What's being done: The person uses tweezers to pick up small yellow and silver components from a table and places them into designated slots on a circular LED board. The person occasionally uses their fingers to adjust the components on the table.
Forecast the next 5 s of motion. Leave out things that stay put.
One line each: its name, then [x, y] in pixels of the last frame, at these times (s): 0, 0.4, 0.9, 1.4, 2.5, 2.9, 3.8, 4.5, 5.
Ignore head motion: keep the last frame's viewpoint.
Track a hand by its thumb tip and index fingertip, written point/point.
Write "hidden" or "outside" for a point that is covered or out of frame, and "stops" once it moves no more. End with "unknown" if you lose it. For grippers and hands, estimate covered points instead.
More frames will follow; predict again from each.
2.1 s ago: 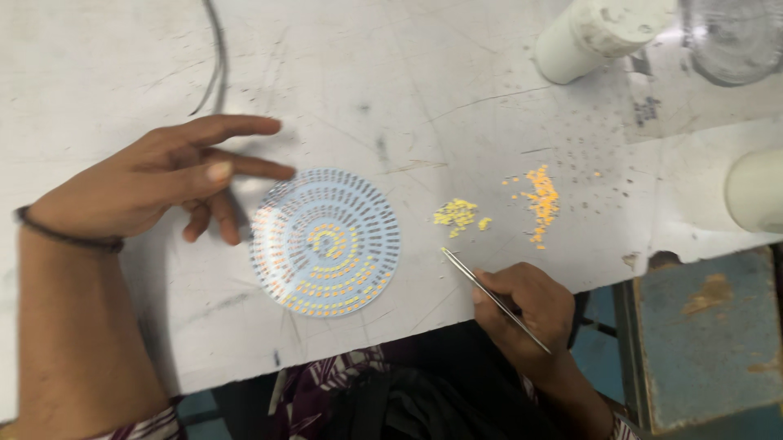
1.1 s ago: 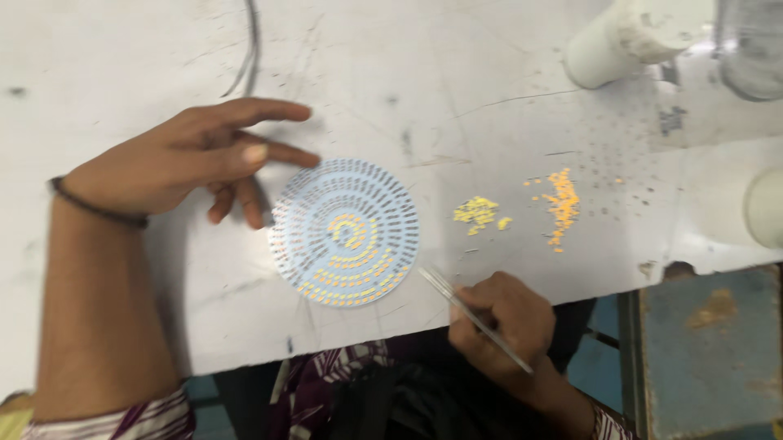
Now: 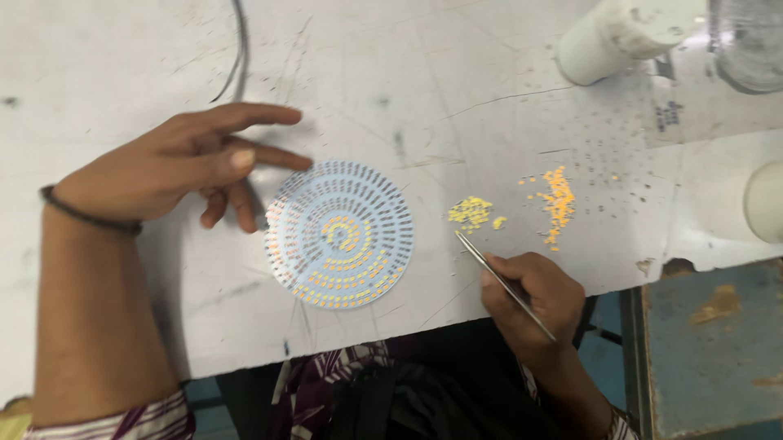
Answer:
metal tweezers: [507, 287] [444, 328] [444, 329] [436, 336] [520, 290] [516, 288] [456, 309] [473, 302] [532, 278]
small yellow LED chip: [458, 232] [385, 282] hidden hidden hidden hidden hidden hidden hidden
small yellow LED chip: hidden hidden hidden hidden hidden [465, 234] [391, 270] hidden hidden
left hand: [246, 162]/[286, 120] [248, 169]/[288, 124] [246, 169]/[287, 124] [248, 168]/[288, 123] [267, 172]/[305, 131] [271, 175]/[312, 130] [274, 178]/[313, 132] [270, 182]/[310, 134] [277, 177]/[316, 132]
right hand: [484, 271]/[493, 259] [422, 318]/[429, 304] [422, 316]/[430, 305] [415, 318]/[424, 308] [499, 275]/[511, 264] [497, 275]/[504, 264] [432, 303]/[438, 286] [448, 294]/[448, 275] [511, 268]/[517, 252]

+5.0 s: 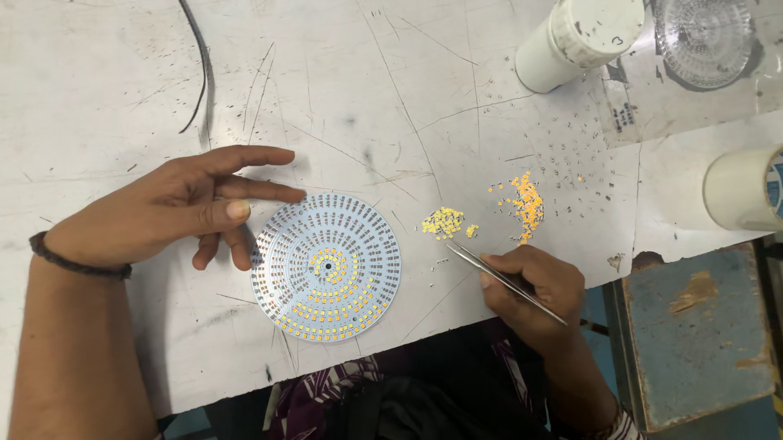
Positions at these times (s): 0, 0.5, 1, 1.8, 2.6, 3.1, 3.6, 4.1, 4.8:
metal tweezers: [507, 284] [496, 282] [433, 348] [508, 293] [494, 286] [496, 283] [453, 324] [444, 328] [434, 342]
small yellow LED chip: hidden [439, 240] [375, 305] hidden hidden hidden hidden hidden hidden
small yellow LED chip: hidden hidden hidden hidden [442, 235] [441, 235] [385, 293] hidden hidden
right hand: [486, 275]/[490, 259] [476, 277]/[481, 259] [413, 335]/[420, 324] [488, 278]/[494, 267] [474, 276]/[481, 261] [475, 274]/[481, 259] [431, 320]/[433, 305] [422, 322]/[425, 308] [413, 328]/[420, 319]

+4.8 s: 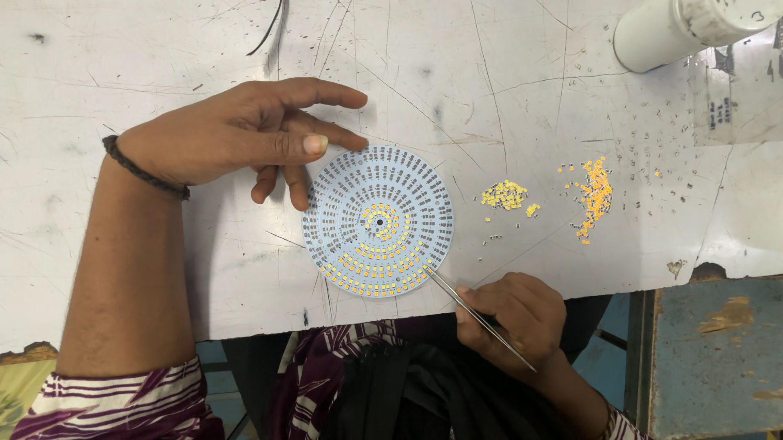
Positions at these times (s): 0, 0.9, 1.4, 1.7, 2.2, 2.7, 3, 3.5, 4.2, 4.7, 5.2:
metal tweezers: [481, 319] [557, 270] [553, 271] [557, 271] [562, 272] [557, 281] [549, 286] [551, 283] [504, 305] [504, 310] [553, 271]
small yellow LED chip: [487, 220] [487, 220] [491, 216] [499, 216] [500, 216] [490, 231] [485, 237] [485, 237] [436, 261] hidden hidden
right hand: [460, 301]/[470, 294] [535, 259]/[542, 245] [531, 260]/[537, 242] [535, 258]/[543, 240] [539, 258]/[547, 240] [530, 272]/[537, 254] [525, 279]/[531, 259] [528, 275]/[534, 258] [482, 295]/[488, 284] [479, 295]/[484, 283] [533, 260]/[538, 241]

